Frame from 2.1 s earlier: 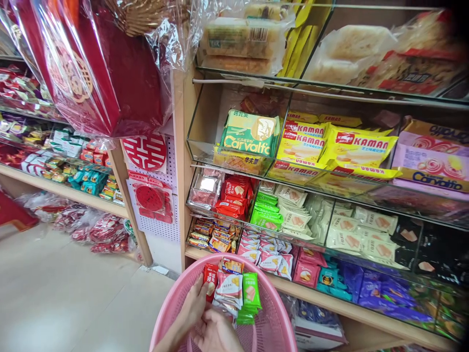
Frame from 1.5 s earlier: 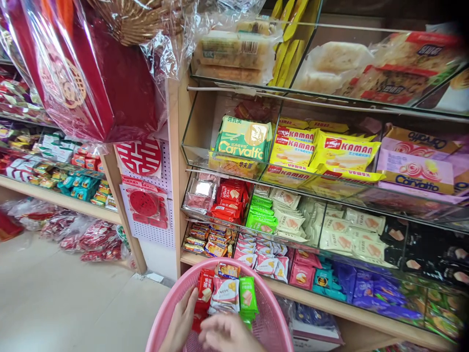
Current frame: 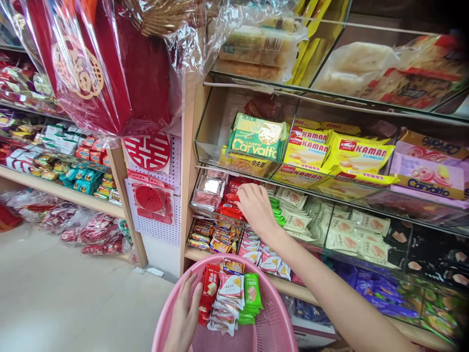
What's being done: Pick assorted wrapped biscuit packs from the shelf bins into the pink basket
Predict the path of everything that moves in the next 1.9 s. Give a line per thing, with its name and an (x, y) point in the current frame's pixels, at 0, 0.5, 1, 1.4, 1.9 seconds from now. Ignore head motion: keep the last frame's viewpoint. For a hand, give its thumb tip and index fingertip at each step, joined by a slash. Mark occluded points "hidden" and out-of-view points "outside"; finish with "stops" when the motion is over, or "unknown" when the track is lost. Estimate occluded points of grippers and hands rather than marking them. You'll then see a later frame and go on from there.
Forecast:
red biscuit pack: hidden (208, 290) (202, 285) (213, 275) (214, 278)
left hand: (200, 284)/(199, 273) (206, 303)/(213, 292) (206, 281)/(205, 282) (218, 271)/(212, 269) (211, 281)/(206, 268)
right hand: (241, 199)/(239, 197) (210, 295)/(210, 298) (218, 316)/(220, 289) (220, 308)/(228, 272) (225, 300)/(230, 272)

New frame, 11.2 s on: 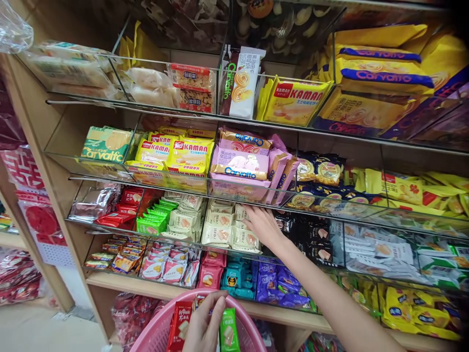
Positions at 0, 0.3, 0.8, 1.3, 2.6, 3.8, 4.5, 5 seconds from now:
bunch of cream biscuit packs: hidden hidden hidden (225, 283) (218, 327) (214, 329) (210, 319) (217, 325)
left hand: (226, 299)/(230, 294) (226, 300)/(231, 295) (226, 293)/(230, 290) (204, 285)/(217, 272) (202, 318)/(214, 309) (205, 312)/(220, 315) (192, 311)/(205, 299) unknown
right hand: (246, 219)/(240, 204) (250, 221)/(244, 205) (255, 229)/(253, 212) (222, 281)/(220, 269) (219, 220)/(216, 202) (229, 225)/(226, 209) (218, 316)/(218, 297) (232, 317)/(220, 307)

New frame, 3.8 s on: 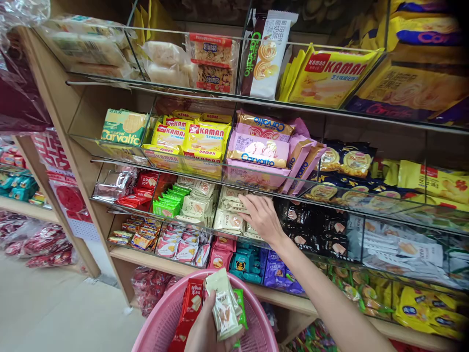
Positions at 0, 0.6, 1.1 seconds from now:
left hand: (217, 289)/(229, 293) (205, 287)/(216, 278) unknown
right hand: (241, 212)/(239, 196) (231, 293)/(230, 278) (242, 296)/(230, 286)

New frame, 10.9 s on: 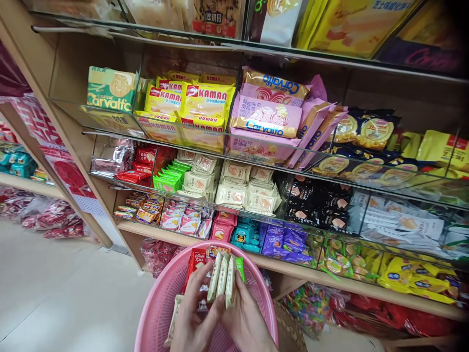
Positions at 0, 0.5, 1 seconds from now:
bunch of cream biscuit packs: (221, 278) (209, 296) (184, 321)
left hand: (220, 294)/(212, 265) (206, 309)/(202, 282) (180, 336)/(183, 308)
right hand: (235, 272)/(220, 264) (216, 299)/(212, 289) (176, 335)/(182, 315)

